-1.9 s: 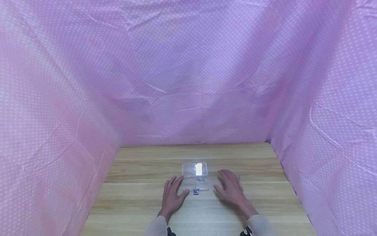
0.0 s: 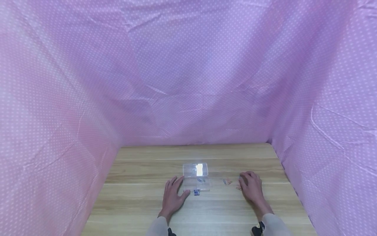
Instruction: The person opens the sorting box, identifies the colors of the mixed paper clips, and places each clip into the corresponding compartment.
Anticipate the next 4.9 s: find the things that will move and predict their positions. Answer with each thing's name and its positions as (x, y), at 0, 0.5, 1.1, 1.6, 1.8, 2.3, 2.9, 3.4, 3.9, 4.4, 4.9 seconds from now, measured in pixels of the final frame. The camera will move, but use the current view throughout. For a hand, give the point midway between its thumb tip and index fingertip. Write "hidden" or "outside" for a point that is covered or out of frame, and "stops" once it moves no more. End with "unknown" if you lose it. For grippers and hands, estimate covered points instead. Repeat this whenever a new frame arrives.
blue paper clip: (240, 178) (240, 179) (240, 178) (241, 177) (240, 178) (236, 176) (226, 175) (217, 175) (207, 176) (202, 177) (200, 178)
right hand: (240, 178) (240, 179) (240, 180) (240, 181) (240, 181) (236, 180) (227, 179) (217, 179) (207, 180) (201, 180) (200, 182)

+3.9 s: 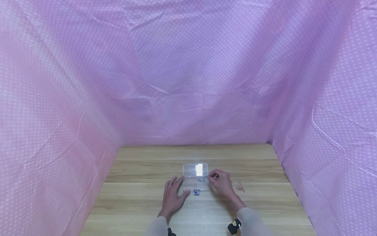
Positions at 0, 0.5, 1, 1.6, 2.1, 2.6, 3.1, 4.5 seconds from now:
blue paper clip: (207, 176) (202, 176) (200, 178) stops
right hand: (207, 180) (201, 180) (200, 181) (199, 181) (199, 181) (203, 180) (207, 180) (225, 183)

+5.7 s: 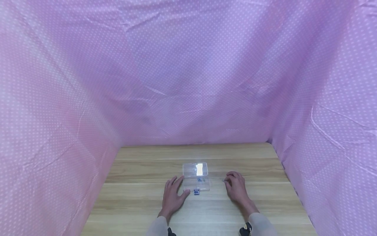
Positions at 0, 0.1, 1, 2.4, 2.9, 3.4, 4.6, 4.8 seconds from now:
blue paper clip: (224, 180) (224, 180) (223, 180) (209, 174) (203, 175) (200, 177) (200, 180) (200, 181)
right hand: (224, 185) (224, 185) (223, 183) (209, 178) (203, 179) (199, 181) stops

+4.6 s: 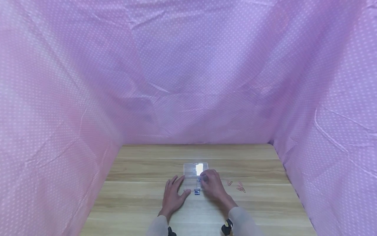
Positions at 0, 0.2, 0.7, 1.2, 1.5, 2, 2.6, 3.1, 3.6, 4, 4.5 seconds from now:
right hand: (199, 181) (200, 181) (204, 181) (212, 181) (218, 182) (227, 182) stops

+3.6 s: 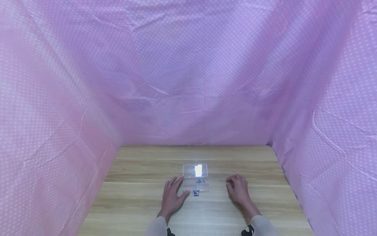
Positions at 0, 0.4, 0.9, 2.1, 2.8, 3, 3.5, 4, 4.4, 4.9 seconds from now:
pink paper clip: (227, 182) (227, 181) (227, 181) (218, 181) (207, 182) (205, 183) (204, 184) (204, 185) hidden hidden
right hand: (226, 185) (226, 185) (227, 184) (217, 185) (206, 186) (205, 187) (203, 188) (203, 188) (203, 186) (205, 185)

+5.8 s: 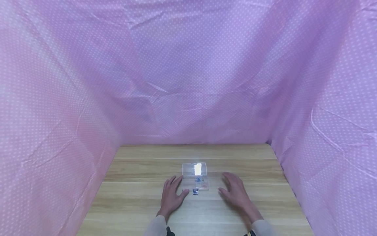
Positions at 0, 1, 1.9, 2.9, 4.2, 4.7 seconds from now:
pink paper clip: hidden hidden (238, 183) (237, 181) (230, 178) (221, 179)
right hand: (221, 183) (237, 183) (238, 185) (239, 184) (231, 182) (220, 183)

